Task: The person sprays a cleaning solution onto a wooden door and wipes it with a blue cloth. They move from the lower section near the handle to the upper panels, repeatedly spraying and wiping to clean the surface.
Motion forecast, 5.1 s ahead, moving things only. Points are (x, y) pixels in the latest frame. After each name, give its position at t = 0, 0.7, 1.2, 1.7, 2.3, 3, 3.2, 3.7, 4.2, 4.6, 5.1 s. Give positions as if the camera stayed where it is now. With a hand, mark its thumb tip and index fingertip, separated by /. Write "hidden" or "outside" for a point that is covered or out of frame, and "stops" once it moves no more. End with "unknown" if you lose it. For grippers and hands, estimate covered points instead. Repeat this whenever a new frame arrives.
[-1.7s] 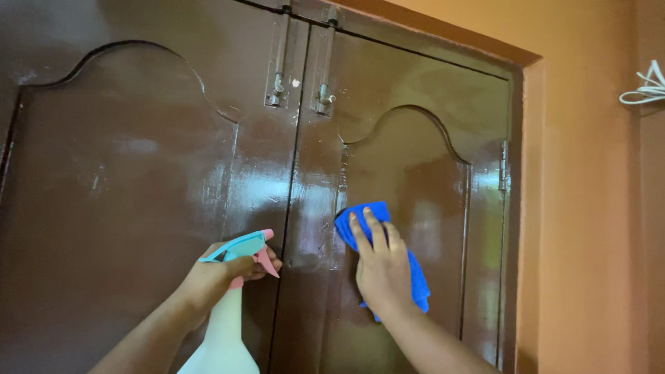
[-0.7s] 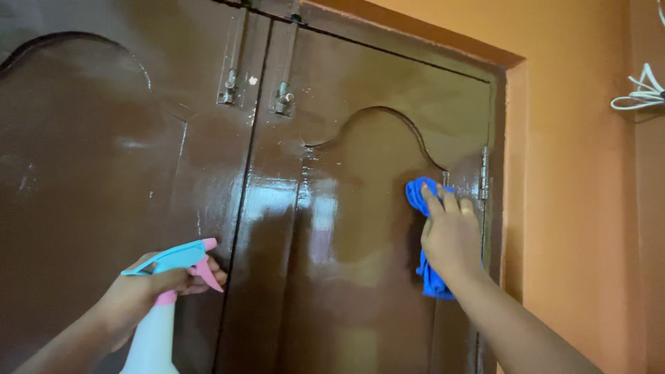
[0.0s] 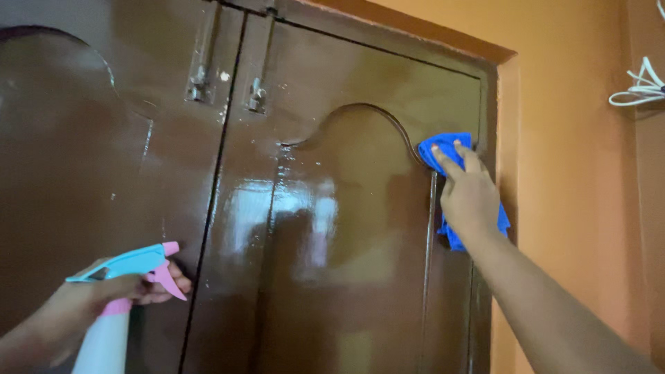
white spray bottle with blue and pink trigger: (106, 338) (101, 354) (101, 335) (92, 344) (97, 364) outside outside outside outside outside outside
blue cloth: (461, 189) (468, 293) (475, 170) (485, 178) (487, 243) (481, 314) (476, 318) (443, 261) (392, 264) (414, 283) (374, 256)
left hand: (145, 285)/(172, 251) (140, 285)/(168, 249) (134, 284)/(156, 252) (128, 280)/(155, 248) (139, 280)/(167, 245) (143, 334)/(170, 302) (139, 344)/(169, 311) (139, 345)/(170, 307) (136, 348)/(168, 308) (135, 349)/(173, 309) (138, 346)/(175, 303)
right hand: (452, 176)/(433, 148) (466, 278)/(442, 249) (460, 155)/(450, 134) (485, 160)/(473, 135) (484, 230)/(473, 198) (470, 298)/(463, 262) (450, 304)/(452, 271) (406, 247)/(413, 211) (347, 259)/(360, 217) (381, 274)/(383, 235) (337, 240)/(349, 201)

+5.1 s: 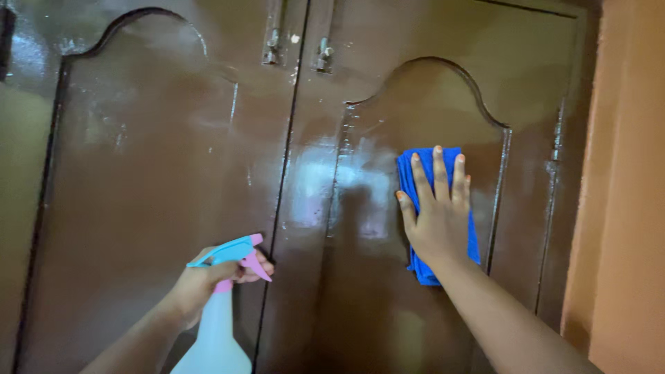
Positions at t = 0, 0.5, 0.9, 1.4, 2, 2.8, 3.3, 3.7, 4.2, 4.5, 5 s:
white spray bottle with blue and pink trigger: (216, 326) (208, 323) (200, 296) (207, 296) (201, 297) (198, 307) (198, 306) (199, 310) (195, 307) stops
blue cloth: (437, 213) (374, 250) (381, 286) (338, 150) (318, 180) (305, 300) (307, 249) (290, 321) (330, 297) (335, 306) (352, 298)
left hand: (237, 269)/(261, 242) (238, 266)/(264, 237) (233, 231)/(257, 209) (237, 236)/(261, 213) (233, 235)/(259, 212) stops
right hand: (400, 196)/(415, 159) (340, 241)/(331, 206) (366, 278)/(330, 249) (320, 130)/(295, 106) (305, 161)/(282, 137) (297, 294)/(263, 266) (294, 232)/(269, 205) (283, 314)/(255, 282) (326, 289)/(298, 258) (332, 291)/(317, 256) (344, 288)/(327, 252)

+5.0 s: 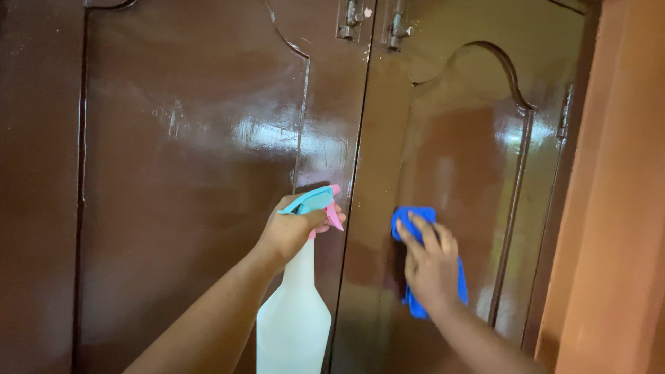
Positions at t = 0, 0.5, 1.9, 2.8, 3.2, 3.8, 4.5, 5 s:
white spray bottle with blue and pink trigger: (297, 285) (296, 283) (294, 280) (298, 288) (300, 296) (311, 323) (302, 310) (301, 316)
blue cloth: (428, 260) (429, 236) (453, 250) (489, 253) (434, 299) (501, 276) (549, 215) (538, 282)
left hand: (324, 213)/(336, 191) (323, 214)/(335, 192) (318, 217)/(329, 192) (318, 214)/(332, 197) (320, 220)/(327, 194) (328, 257)/(336, 237) (313, 263)/(321, 241) (310, 261)/(317, 241)
right hand: (414, 252)/(400, 223) (416, 226)/(404, 199) (442, 238)/(441, 209) (486, 237)/(488, 212) (416, 291)/(402, 262) (498, 259)/(490, 231) (537, 198)/(533, 179) (527, 273)/(520, 248)

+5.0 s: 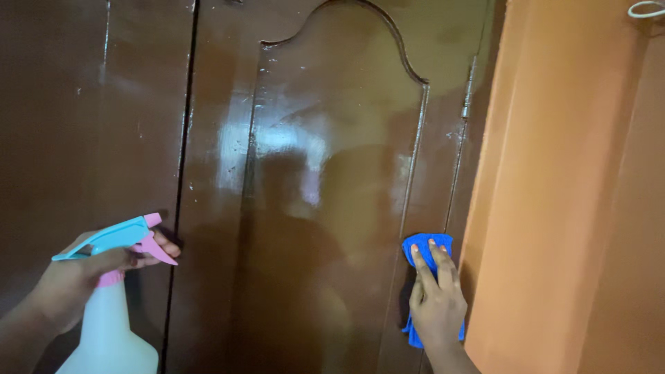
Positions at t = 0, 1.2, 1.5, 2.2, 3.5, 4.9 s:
white spray bottle with blue and pink trigger: (106, 322) (99, 325) (103, 324) (102, 323) (98, 339) (85, 348)
blue cloth: (431, 288) (446, 262) (443, 287) (396, 282) (247, 189) (245, 331)
left hand: (130, 256)/(160, 233) (117, 259)/(146, 215) (123, 250)/(151, 214) (123, 249)/(154, 216) (125, 251)/(158, 227) (124, 255)/(160, 218)
right hand: (423, 277)/(414, 248) (434, 246)/(435, 219) (428, 272)/(430, 246) (379, 268)/(378, 235) (222, 185)/(188, 155) (211, 359)/(176, 343)

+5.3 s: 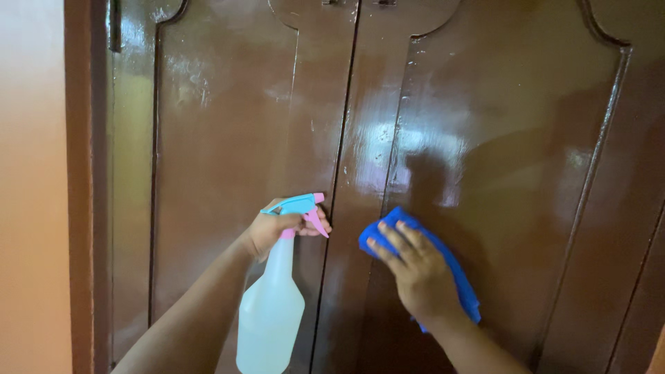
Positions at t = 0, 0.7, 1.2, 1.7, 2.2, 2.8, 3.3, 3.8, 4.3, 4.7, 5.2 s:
white spray bottle with blue and pink trigger: (276, 283) (277, 284) (276, 285) (277, 285) (275, 277) (275, 276) (283, 288) outside outside outside outside
blue cloth: (421, 265) (432, 326) (508, 319) (596, 299) (601, 282) (620, 347) outside outside outside outside (383, 318)
left hand: (299, 224)/(321, 200) (303, 220)/(321, 199) (301, 221)/(320, 201) (298, 223)/(319, 199) (294, 222)/(315, 196) (296, 216)/(314, 196) (297, 225)/(316, 199) (323, 313)/(332, 283) (326, 365)/(333, 357) (312, 359)/(320, 353) (277, 350)/(291, 334)
right hand: (399, 260)/(372, 238) (405, 333)/(380, 307) (490, 308)/(489, 272) (597, 298)/(586, 254) (561, 261)/(566, 230) (582, 322)/(604, 294) outside/(580, 345) outside/(603, 357) outside/(589, 373) outside/(503, 361) (381, 330)/(376, 287)

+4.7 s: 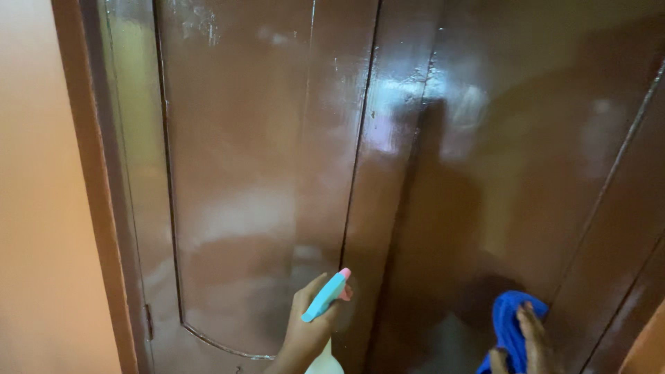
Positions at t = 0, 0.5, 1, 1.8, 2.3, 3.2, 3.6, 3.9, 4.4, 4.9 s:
white spray bottle with blue and pink trigger: (324, 345) (292, 325) (271, 331) (272, 336) (281, 330) (290, 281) (294, 282) (304, 280) (305, 278) (310, 270)
blue cloth: (514, 332) (406, 264) (374, 280) (377, 291) (443, 236) (441, 317) (475, 253) (417, 278) (490, 244) (516, 290)
left hand: (336, 301)/(344, 296) (301, 294)/(314, 279) (281, 307)/(292, 281) (284, 316)/(294, 290) (291, 316)/(302, 290) (294, 231)/(310, 218) (303, 235)/(315, 223) (308, 241)/(321, 225) (303, 247)/(314, 224) (309, 243)/(318, 212)
right hand: (499, 339)/(515, 302) (402, 275)/(399, 235) (358, 286)/(347, 255) (363, 298)/(348, 270) (430, 242)/(421, 204) (431, 320)/(414, 288) (459, 255)/(461, 215) (394, 282)/(394, 247) (480, 248)/(473, 211) (495, 290)/(519, 257)

